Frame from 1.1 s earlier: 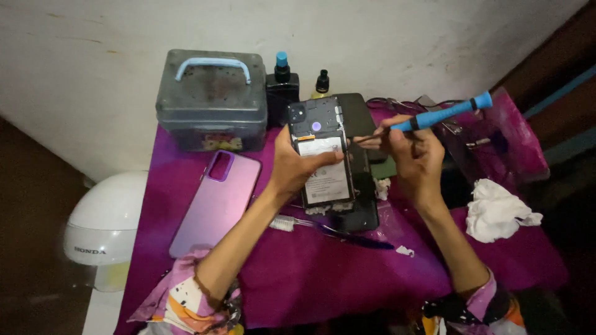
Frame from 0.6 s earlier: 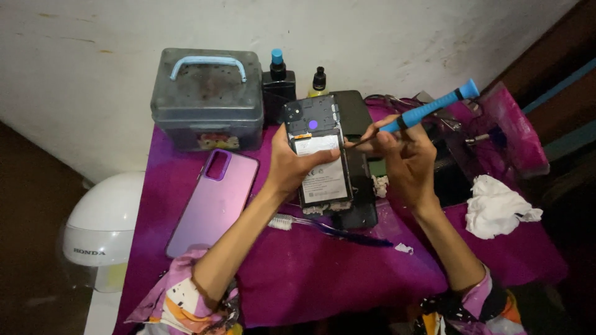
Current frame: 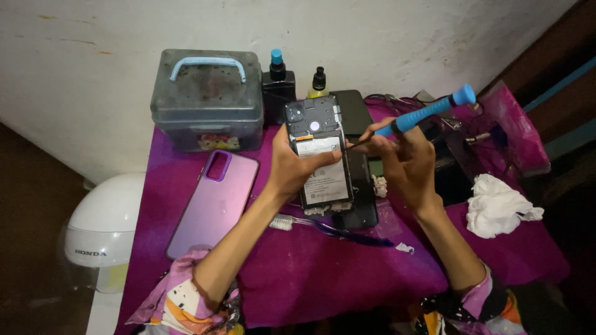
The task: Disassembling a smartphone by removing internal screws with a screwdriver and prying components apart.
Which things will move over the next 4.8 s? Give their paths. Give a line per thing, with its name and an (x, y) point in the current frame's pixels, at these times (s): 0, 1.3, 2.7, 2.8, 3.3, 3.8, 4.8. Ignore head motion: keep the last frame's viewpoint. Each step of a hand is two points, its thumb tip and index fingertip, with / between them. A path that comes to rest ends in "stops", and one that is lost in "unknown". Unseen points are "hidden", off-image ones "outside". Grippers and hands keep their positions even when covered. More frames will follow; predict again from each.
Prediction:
opened black smartphone: (319, 153) (318, 154) (325, 158) (329, 161) (308, 147) (322, 158) (323, 157)
blue screwdriver: (419, 115) (398, 145) (419, 134) (418, 118) (413, 162) (412, 159) (413, 164)
left hand: (357, 155)/(323, 132) (346, 155)/(316, 129) (351, 159)/(325, 133) (350, 163)/(328, 136) (335, 145)/(303, 121) (347, 158)/(321, 131) (346, 158)/(323, 128)
right hand: (373, 131)/(369, 129) (362, 147)/(363, 146) (365, 145)/(380, 134) (377, 139)/(396, 107) (363, 153)/(374, 153) (364, 153)/(375, 154) (368, 157)/(381, 158)

